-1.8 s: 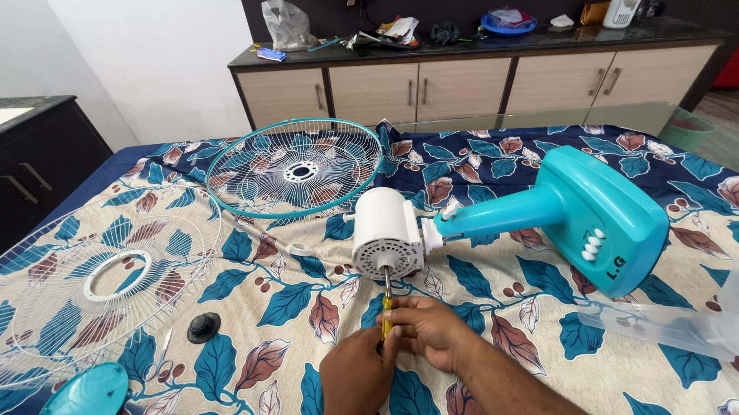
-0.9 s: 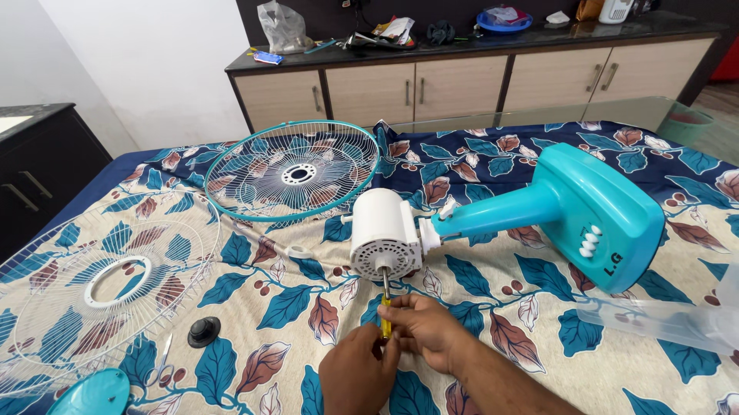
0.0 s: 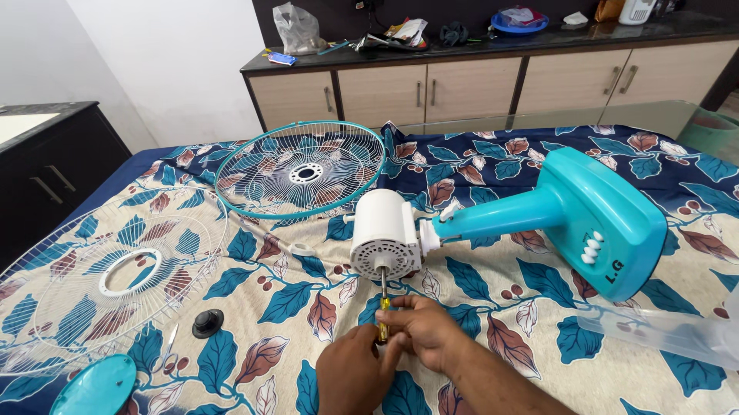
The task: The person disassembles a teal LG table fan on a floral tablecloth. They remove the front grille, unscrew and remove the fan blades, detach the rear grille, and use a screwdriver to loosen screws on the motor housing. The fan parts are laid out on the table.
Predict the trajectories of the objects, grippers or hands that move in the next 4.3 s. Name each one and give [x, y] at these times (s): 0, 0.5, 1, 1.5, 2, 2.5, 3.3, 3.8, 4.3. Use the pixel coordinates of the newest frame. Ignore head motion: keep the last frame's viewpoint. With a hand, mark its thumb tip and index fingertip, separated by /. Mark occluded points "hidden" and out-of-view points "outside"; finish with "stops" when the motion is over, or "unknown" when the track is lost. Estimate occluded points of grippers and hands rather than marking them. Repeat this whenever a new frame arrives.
yellow-handled screwdriver: [385, 308] [383, 307] [385, 307] [384, 307] [383, 307] [385, 306] [443, 283] stops
left hand: [399, 341]/[378, 344] [394, 337]/[378, 344] [392, 332]/[378, 348] [391, 333]/[381, 347] [393, 334]/[381, 348] [391, 332]/[383, 345] [390, 335]/[380, 332] [383, 288]/[374, 283] [391, 272]/[379, 280]
right hand: [382, 310]/[388, 303] [384, 313]/[390, 304] [387, 314]/[392, 302] [384, 315]/[386, 303] [383, 317]/[384, 305] [382, 313]/[383, 306] [436, 288]/[449, 283] [439, 287]/[450, 285] [441, 285]/[454, 286]

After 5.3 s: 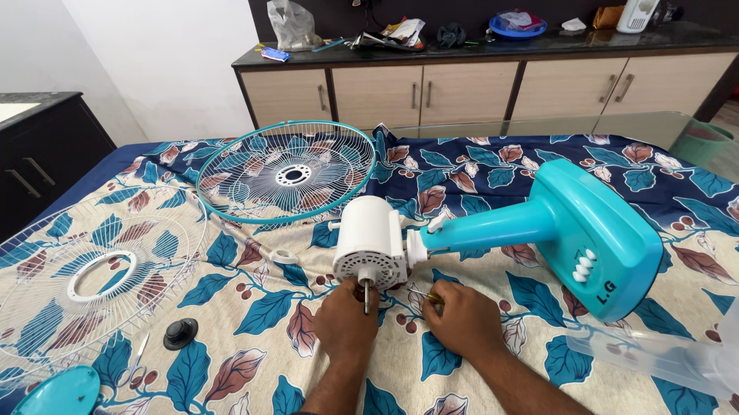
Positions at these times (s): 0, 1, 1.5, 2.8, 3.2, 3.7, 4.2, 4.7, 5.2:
yellow-handled screwdriver: [432, 299] [431, 298] [432, 298] [431, 300] [431, 306] [390, 372] [355, 384] [318, 396] [280, 409]
left hand: [374, 289]/[362, 293] [378, 287]/[365, 298] [375, 290]/[363, 296] [380, 302]/[368, 302] [262, 334]/[259, 330] [160, 381]/[157, 382] [174, 370]/[166, 372] [179, 381]/[152, 359] [159, 371]/[143, 363]
right hand: [426, 302]/[438, 304] [425, 302]/[438, 304] [425, 302]/[438, 303] [427, 305]/[439, 305] [426, 310]/[435, 308] [379, 365]/[383, 358] [251, 402]/[250, 370] [258, 401]/[262, 375] outside/[274, 393]

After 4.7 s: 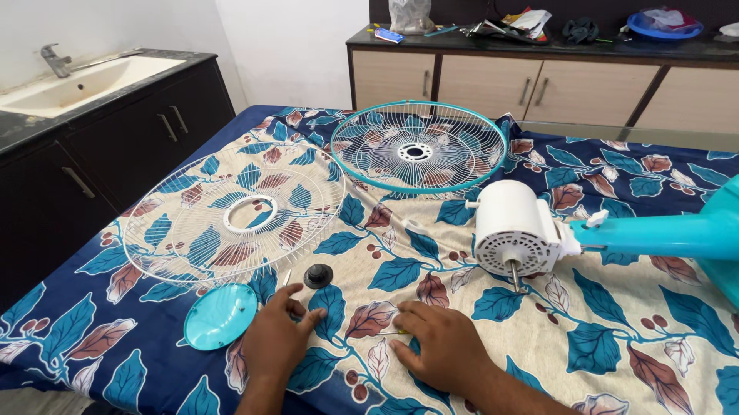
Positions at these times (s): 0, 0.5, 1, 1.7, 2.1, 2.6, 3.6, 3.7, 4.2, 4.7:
yellow-handled screwdriver: [455, 358] [419, 359] [520, 345] [530, 304] stops
left hand: [321, 312]/[297, 288] [303, 300]/[287, 290] [334, 287]/[314, 274] [522, 295]/[513, 292] [518, 291]/[511, 292] [534, 314]/[510, 289] [541, 344]/[496, 255] [542, 343]/[496, 254] [543, 341]/[492, 255] [550, 343]/[492, 257]
right hand: [396, 347]/[399, 326] [419, 366]/[414, 344] [514, 369]/[504, 328] [533, 306]/[516, 298] [525, 304]/[503, 296] [530, 304]/[508, 291] [524, 298]/[509, 291] [534, 301]/[510, 291] [540, 303]/[522, 295] [536, 302]/[522, 291]

